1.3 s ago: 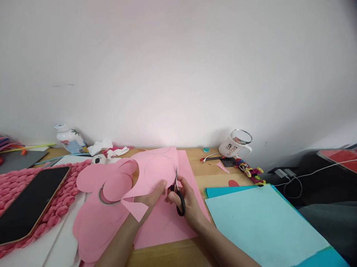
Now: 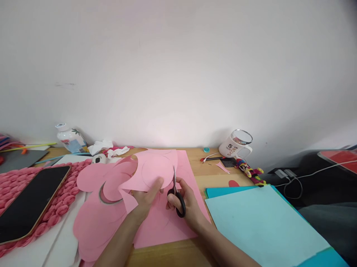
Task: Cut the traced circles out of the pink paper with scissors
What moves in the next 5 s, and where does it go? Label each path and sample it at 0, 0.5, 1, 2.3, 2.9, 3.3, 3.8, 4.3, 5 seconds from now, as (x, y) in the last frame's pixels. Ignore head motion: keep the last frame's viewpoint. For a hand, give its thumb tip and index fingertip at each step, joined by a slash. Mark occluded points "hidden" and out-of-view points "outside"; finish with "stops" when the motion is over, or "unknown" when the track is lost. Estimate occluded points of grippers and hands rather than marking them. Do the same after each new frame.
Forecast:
right hand: (167, 194)/(170, 183) (165, 194)/(172, 180) (166, 194)/(171, 180) (164, 199)/(169, 181) (163, 201)/(169, 182) (163, 200)/(169, 181) (163, 198)/(169, 183) (165, 195)/(169, 183) (161, 198)/(171, 184)

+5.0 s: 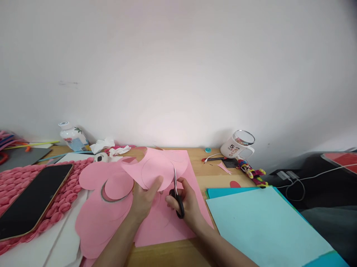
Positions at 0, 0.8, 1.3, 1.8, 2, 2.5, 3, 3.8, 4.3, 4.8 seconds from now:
left hand: (163, 178)/(158, 182) (167, 179)/(162, 180) (166, 179)/(161, 174) (166, 179)/(159, 170) (165, 179)/(159, 169) (164, 179)/(159, 174) unknown
right hand: (162, 198)/(172, 183) (164, 198)/(173, 187) (164, 198)/(176, 193) (164, 197)/(172, 192) (164, 198)/(171, 192) (165, 197)/(170, 192) (162, 200)/(169, 192) (163, 199)/(175, 198) (163, 199)/(173, 198) (163, 198)/(171, 198)

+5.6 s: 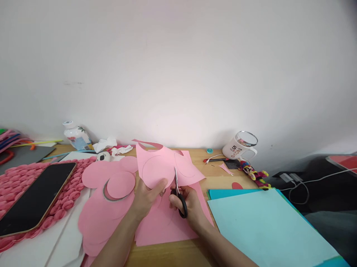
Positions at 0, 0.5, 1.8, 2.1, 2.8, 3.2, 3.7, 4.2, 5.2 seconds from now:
black-handled scissors: (178, 193) (179, 192) (179, 192) (179, 192) (179, 192) (177, 193) (174, 209) (174, 195) (178, 191)
pink paper with traced circles and cutouts: (169, 165) (171, 166) (172, 165) (172, 165) (173, 165) (174, 167) (175, 169) (178, 169) (182, 170)
right hand: (165, 198)/(171, 193) (167, 197)/(172, 200) (167, 196)/(176, 199) (167, 196)/(176, 195) (168, 195)/(176, 200) (164, 198)/(171, 192) (177, 231)/(166, 215) (171, 201)/(167, 203) (171, 195)/(171, 196)

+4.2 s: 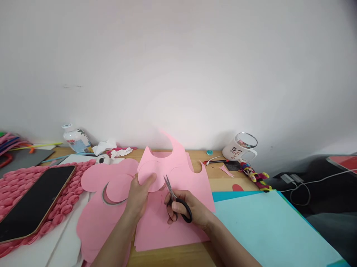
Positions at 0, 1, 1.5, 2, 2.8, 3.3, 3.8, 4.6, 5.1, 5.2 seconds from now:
left hand: (158, 175)/(156, 171) (165, 179)/(161, 176) (164, 177)/(158, 173) (164, 178)/(160, 177) (164, 178)/(161, 182) (165, 178)/(161, 187) (164, 180)/(158, 181) (162, 176)/(161, 184) (165, 178)/(156, 189) (165, 178)/(156, 188)
right hand: (171, 205)/(167, 207) (171, 198)/(171, 199) (169, 198)/(171, 200) (171, 200)/(172, 199) (170, 199)/(171, 200) (169, 198)/(172, 199) (169, 200)/(172, 201) (168, 200)/(171, 202) (169, 200)/(172, 197) (169, 200)/(173, 198)

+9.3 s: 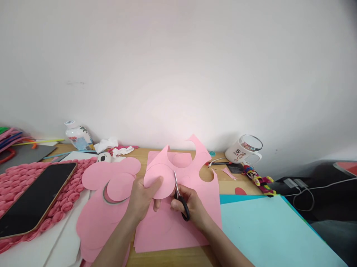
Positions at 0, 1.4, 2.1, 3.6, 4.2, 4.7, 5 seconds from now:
left hand: (166, 180)/(160, 195) (176, 189)/(174, 188) (172, 187)/(169, 197) (172, 188)/(169, 200) (172, 187)/(169, 197) (172, 187)/(168, 193) (172, 187)/(167, 192)
right hand: (170, 204)/(175, 202) (172, 196)/(177, 202) (172, 203)/(173, 200) (174, 208)/(174, 199) (173, 203)/(173, 201) stops

